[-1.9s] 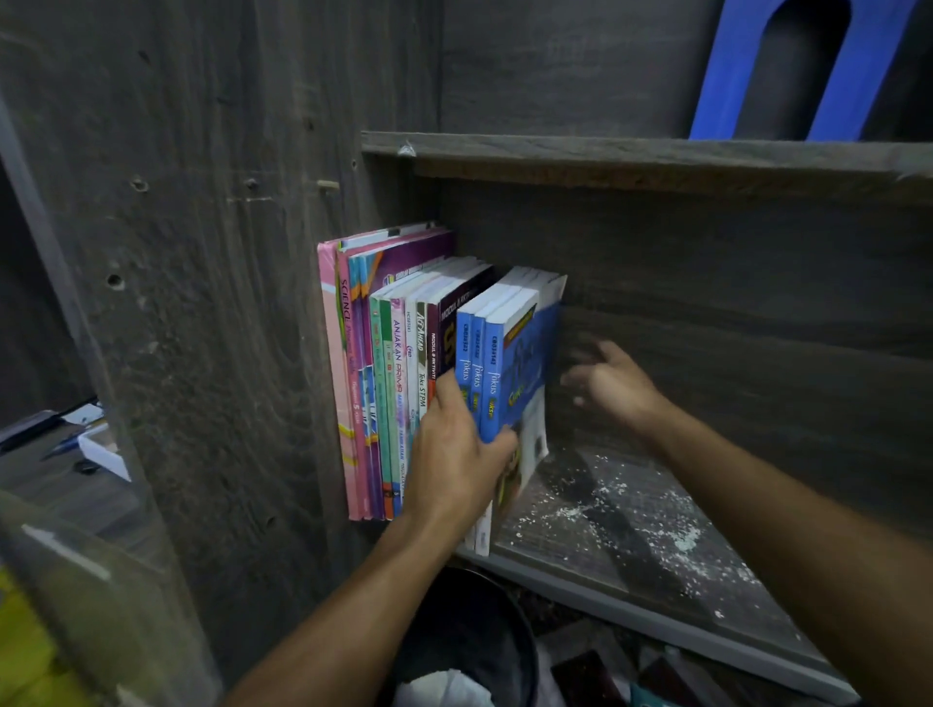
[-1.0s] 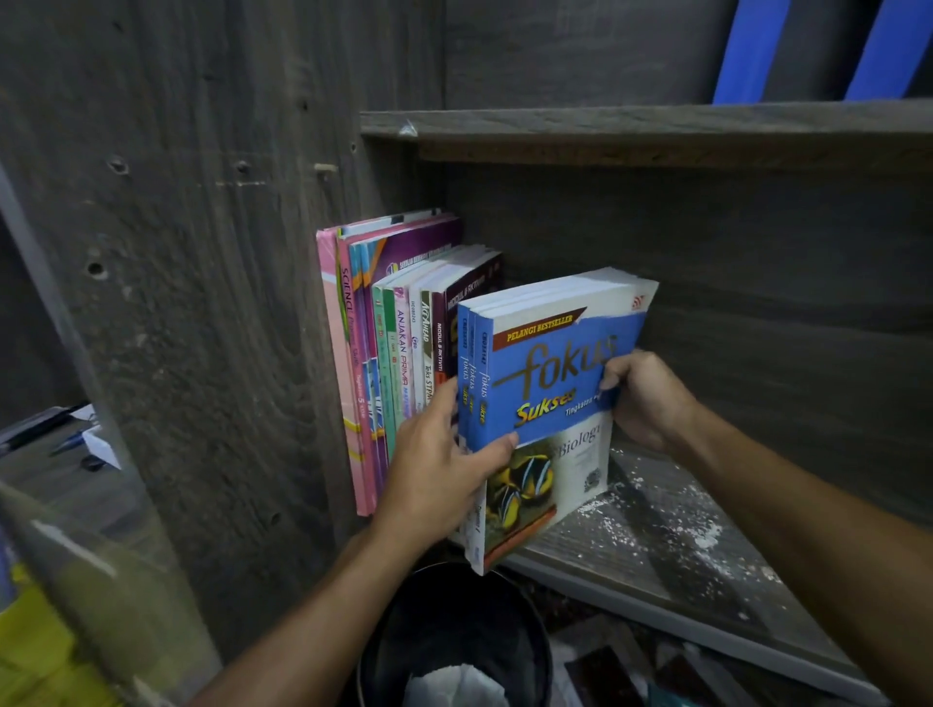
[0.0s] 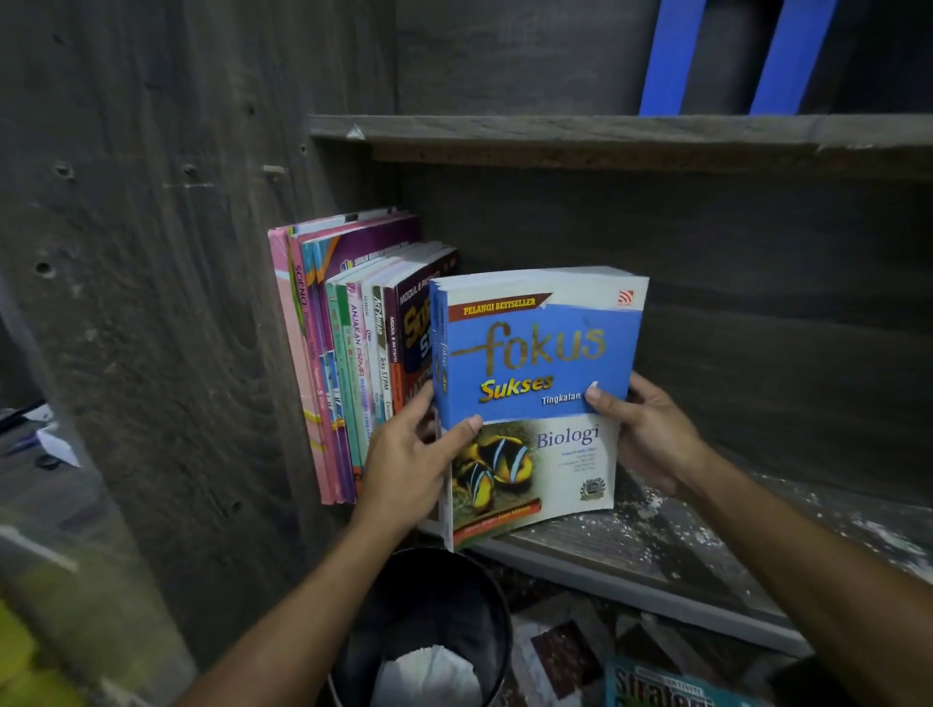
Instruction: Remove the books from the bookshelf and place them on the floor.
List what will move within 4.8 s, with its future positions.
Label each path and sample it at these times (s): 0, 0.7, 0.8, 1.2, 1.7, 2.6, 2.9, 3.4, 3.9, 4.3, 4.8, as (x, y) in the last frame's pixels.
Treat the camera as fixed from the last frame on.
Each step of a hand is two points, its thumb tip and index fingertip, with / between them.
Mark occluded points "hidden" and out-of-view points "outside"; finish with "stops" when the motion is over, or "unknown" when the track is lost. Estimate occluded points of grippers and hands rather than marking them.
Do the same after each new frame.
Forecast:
stack of blue Fokus Biologi books: (535, 402) (687, 537) (728, 591) outside outside outside outside outside outside outside outside
left hand: (477, 424)/(449, 371) (566, 469)/(567, 424) (588, 504)/(587, 461) (657, 685)/(665, 641) outside outside outside outside outside outside (741, 594)/(737, 466)
right hand: (584, 394)/(574, 370) (730, 494)/(728, 444) (764, 535)/(763, 485) outside/(861, 706) outside outside outside outside outside outside (843, 683)/(886, 505)

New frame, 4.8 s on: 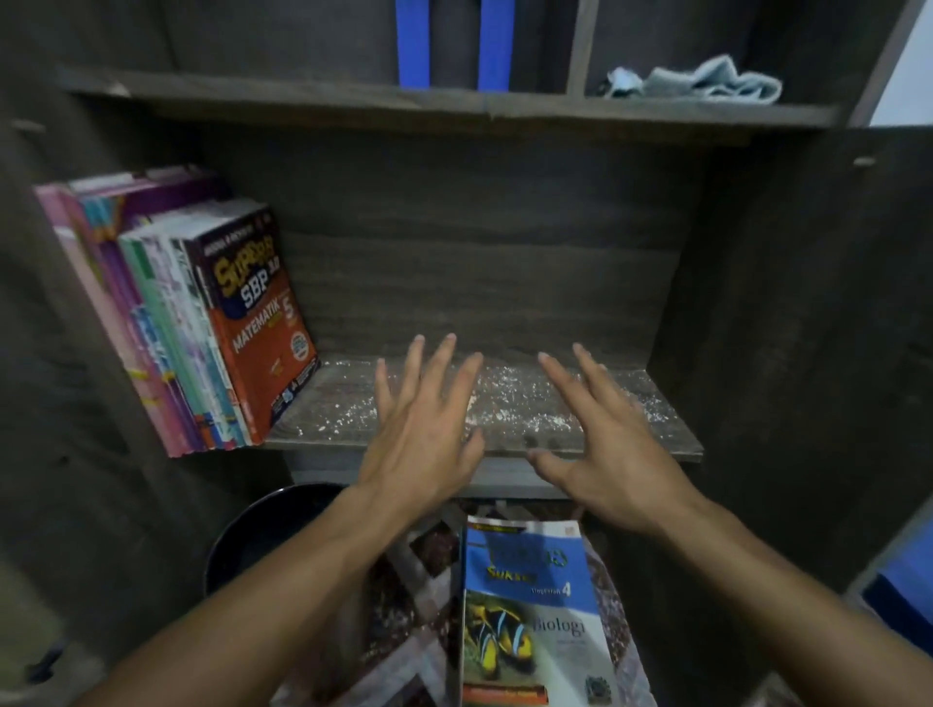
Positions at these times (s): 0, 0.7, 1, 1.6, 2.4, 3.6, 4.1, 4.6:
stack of books with orange Matematik cover: (248, 324) (248, 324) (248, 324) (248, 324) (266, 329) (283, 333) (297, 346) (317, 346)
left hand: (482, 424)/(474, 344) (236, 315)/(188, 230) (209, 319)/(160, 275) (192, 324)/(166, 294) (243, 333)/(198, 298) (269, 340)/(221, 317) (256, 352)/(218, 323) (256, 350)/(228, 317)
right hand: (522, 450)/(539, 345) (278, 318)/(275, 213) (196, 265)/(205, 199) (164, 274)/(193, 216) (186, 274)/(203, 221) (319, 302)/(317, 263) (305, 296)/(294, 299) (327, 282)/(325, 282)

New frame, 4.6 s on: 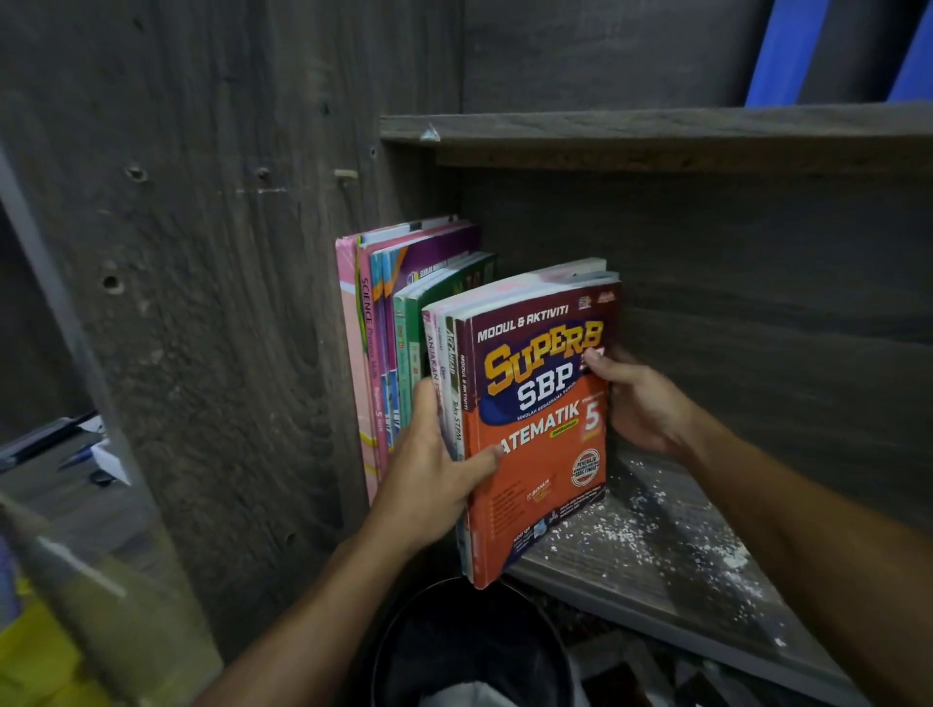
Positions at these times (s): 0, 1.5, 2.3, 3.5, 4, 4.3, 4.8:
stack of books with orange Matematik cover: (532, 420) (593, 425) (743, 627) outside outside outside outside
left hand: (500, 441)/(477, 395) (510, 447)/(502, 393) (614, 545)/(618, 492) outside outside outside outside
right hand: (581, 357)/(565, 351) (666, 437)/(663, 402) (851, 608)/(833, 549) outside outside outside outside

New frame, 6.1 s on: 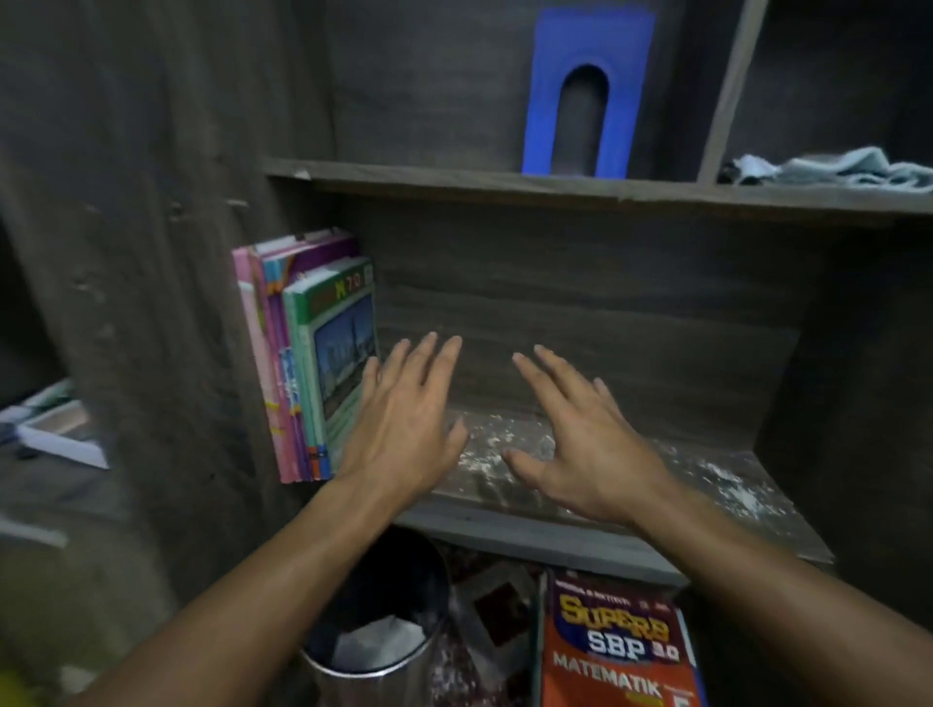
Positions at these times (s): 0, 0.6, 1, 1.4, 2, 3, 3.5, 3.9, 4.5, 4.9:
stack of books with green OMG cover: (338, 361) (338, 361) (338, 361) (344, 370) (360, 350) (377, 382) (406, 365) (419, 371) (414, 370) (423, 369)
left hand: (466, 412)/(452, 325) (316, 367)/(280, 303) (316, 382)/(281, 330) (317, 382)/(287, 334) (347, 370)/(317, 340) (343, 380)/(327, 354) (356, 359)/(338, 332) (366, 367)/(352, 336) (353, 385)/(344, 363) (356, 381)/(350, 361)
right hand: (499, 448)/(515, 343) (330, 327)/(333, 260) (289, 310)/(311, 278) (284, 308)/(300, 270) (344, 302)/(353, 262) (405, 360)/(391, 338) (436, 346)/(425, 322) (460, 361)/(452, 345) (457, 374)/(454, 354) (470, 376)/(469, 352)

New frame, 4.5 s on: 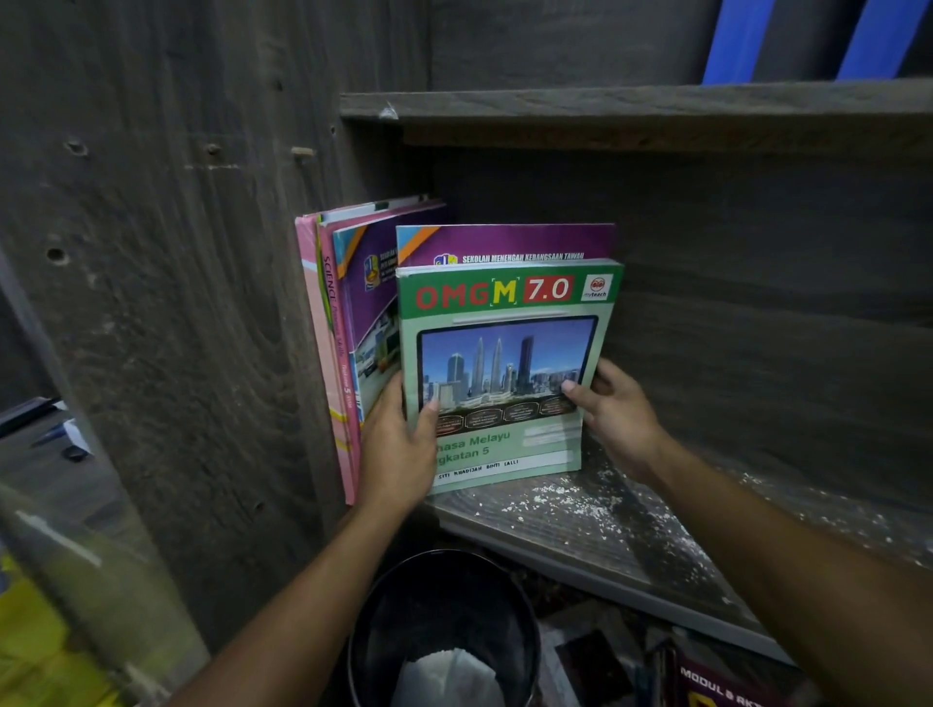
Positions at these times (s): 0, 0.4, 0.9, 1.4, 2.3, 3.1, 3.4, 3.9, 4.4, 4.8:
stack of books with green OMG cover: (503, 370) (515, 370) (607, 438) outside outside outside outside outside (694, 678) (694, 678)
left hand: (434, 396)/(424, 366) (438, 392)/(431, 363) (508, 432)/(505, 379) (646, 653)/(633, 569) outside outside outside outside outside/(750, 706) (709, 663)/(705, 541)
right hand: (565, 387)/(563, 359) (585, 392)/(583, 358) (705, 474)/(733, 401) outside/(932, 688) outside outside outside outside outside outside/(864, 598)

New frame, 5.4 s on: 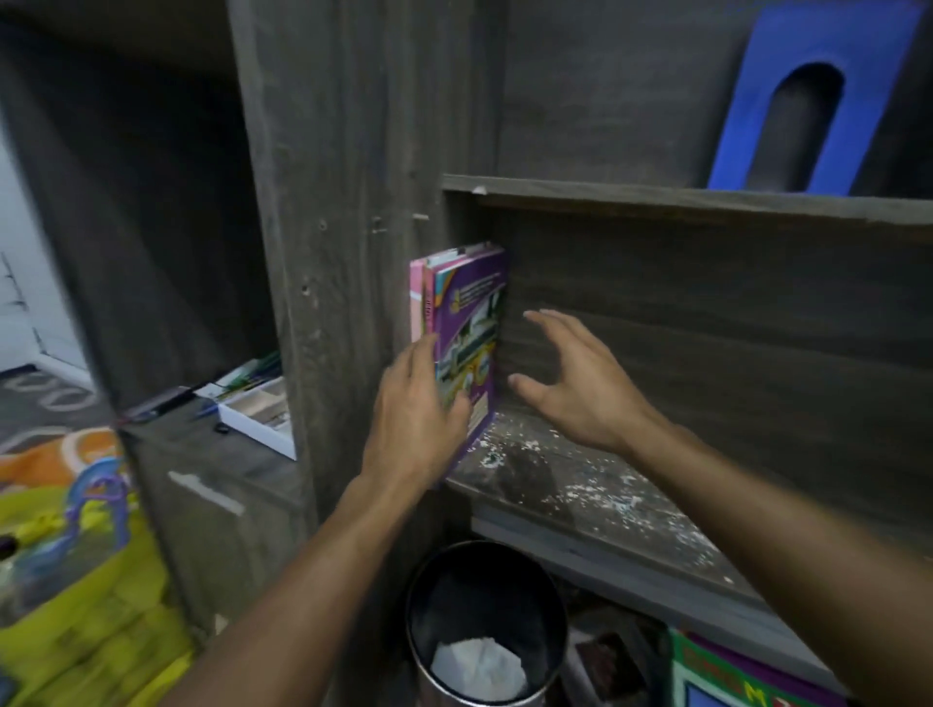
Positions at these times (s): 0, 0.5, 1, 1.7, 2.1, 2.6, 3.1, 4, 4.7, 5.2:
stack of purple and pink notebooks: (466, 350) (466, 350) (467, 347) (472, 367) (474, 370) (524, 353) (590, 377) (582, 376) (664, 482) outside
left hand: (465, 392)/(436, 333) (458, 388)/(412, 337) (470, 383)/(442, 342) (463, 376)/(442, 366) (456, 374)/(437, 370) (483, 357)/(472, 332) (534, 370)/(525, 334) (519, 391)/(510, 346) (589, 472)/(583, 409) outside/(678, 620)
right hand: (508, 374)/(527, 304) (432, 323)/(459, 268) (440, 306)/(468, 248) (504, 345)/(504, 332) (515, 360)/(499, 339) (577, 341)/(574, 312) (654, 393)/(660, 369) (648, 404)/(661, 370) (779, 512)/(799, 466) outside

